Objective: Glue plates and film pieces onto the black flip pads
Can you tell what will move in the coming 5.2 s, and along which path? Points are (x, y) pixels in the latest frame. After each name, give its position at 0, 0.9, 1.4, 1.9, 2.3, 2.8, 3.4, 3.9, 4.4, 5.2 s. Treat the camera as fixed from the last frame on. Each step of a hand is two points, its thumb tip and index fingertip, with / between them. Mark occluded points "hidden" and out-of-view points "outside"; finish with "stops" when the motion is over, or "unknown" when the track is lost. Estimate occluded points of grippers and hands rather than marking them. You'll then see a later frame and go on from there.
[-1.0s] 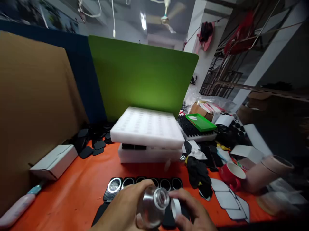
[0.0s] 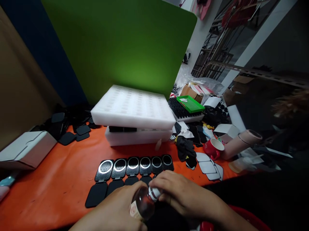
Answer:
small clear plastic drink bottle: (142, 205) (144, 203) (142, 211) (149, 204) (152, 203) (165, 194) (176, 190) (214, 177) (228, 158) (227, 158)
white bottle cap: (154, 192) (154, 191) (154, 199) (161, 194) (166, 194) (180, 187) (192, 187) (235, 177) (239, 152) (237, 153)
left hand: (141, 230)/(148, 201) (144, 219)/(145, 200) outside/(150, 209) (151, 224)/(153, 203) (154, 214)/(159, 199) (165, 201)/(168, 183) (175, 196)/(179, 180) (192, 203)/(193, 178) (176, 216)/(183, 210) (166, 194)/(175, 183)
right hand: (162, 199)/(150, 188) (152, 199)/(157, 194) (159, 210)/(150, 198) (160, 206)/(156, 188) (166, 202)/(161, 189) (176, 192)/(176, 184) (190, 189)/(189, 185) (232, 177)/(232, 172) (237, 152)/(241, 150) (161, 149)/(164, 142)

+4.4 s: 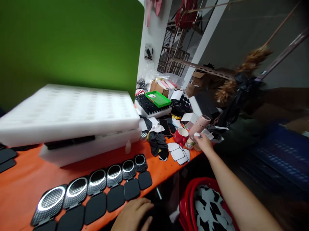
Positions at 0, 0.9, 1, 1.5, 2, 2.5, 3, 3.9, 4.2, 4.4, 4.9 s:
backing sheet with black film: hidden hidden hidden (144, 124) (152, 137) (119, 198) (128, 222) (113, 174) (110, 175) (144, 199) (148, 193)
black rounded-square film piece: hidden hidden hidden hidden hidden hidden (156, 169) (144, 155) (147, 154) (141, 159) (139, 162)
left hand: (147, 219)/(154, 209) (138, 199)/(146, 183) (139, 199)/(146, 184) (141, 198)/(144, 190) (138, 196)/(140, 182) (123, 191)/(129, 185) (121, 219)/(132, 199) (110, 174)/(116, 171) (109, 176)/(115, 174) (142, 203)/(148, 199) (143, 201)/(147, 194)
right hand: (195, 136)/(198, 134) (129, 152)/(132, 144) (133, 153)/(136, 147) (141, 128)/(146, 125) (157, 142)/(153, 138) (128, 193)/(127, 186) (158, 168)/(158, 169) (147, 157)/(149, 157) (149, 157)/(151, 157) (145, 159)/(148, 160) (144, 161)/(146, 162)

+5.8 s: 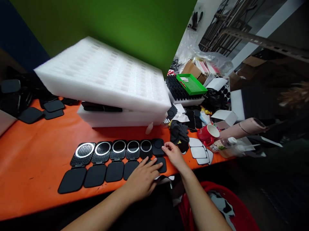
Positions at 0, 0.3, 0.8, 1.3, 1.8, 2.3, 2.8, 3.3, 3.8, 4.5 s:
backing sheet with black film: (164, 178) (164, 177) (164, 177) (164, 176) (164, 176) (164, 177) (165, 178) (137, 175) (123, 187) (110, 193)
left hand: (158, 181)/(163, 178) (158, 180)/(162, 178) (158, 179)/(162, 177) (159, 177)/(163, 175) (159, 178)/(164, 176) (157, 177)/(164, 175) (158, 177)/(163, 177) (139, 180)/(145, 177) (119, 193)/(123, 193) (107, 197)/(114, 187)
right hand: (164, 147)/(163, 148) (164, 147)/(163, 148) (163, 147)/(163, 148) (163, 146)/(162, 147) (164, 147)/(164, 149) (164, 146)/(163, 148) (165, 137)/(166, 137) (143, 180)/(140, 173) (125, 190)/(125, 184) (117, 192)/(119, 192)

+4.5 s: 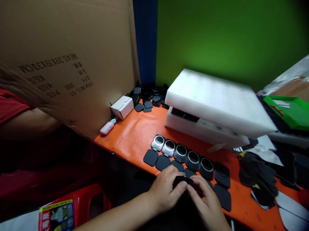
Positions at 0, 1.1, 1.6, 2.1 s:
backing sheet with black film: (183, 183) (186, 194) (175, 195) (178, 202)
left hand: (186, 185)/(187, 181) (157, 194)/(161, 187) unknown
right hand: (189, 186)/(188, 188) (193, 190)/(193, 194) (183, 195)/(184, 198) (186, 200)/(184, 203)

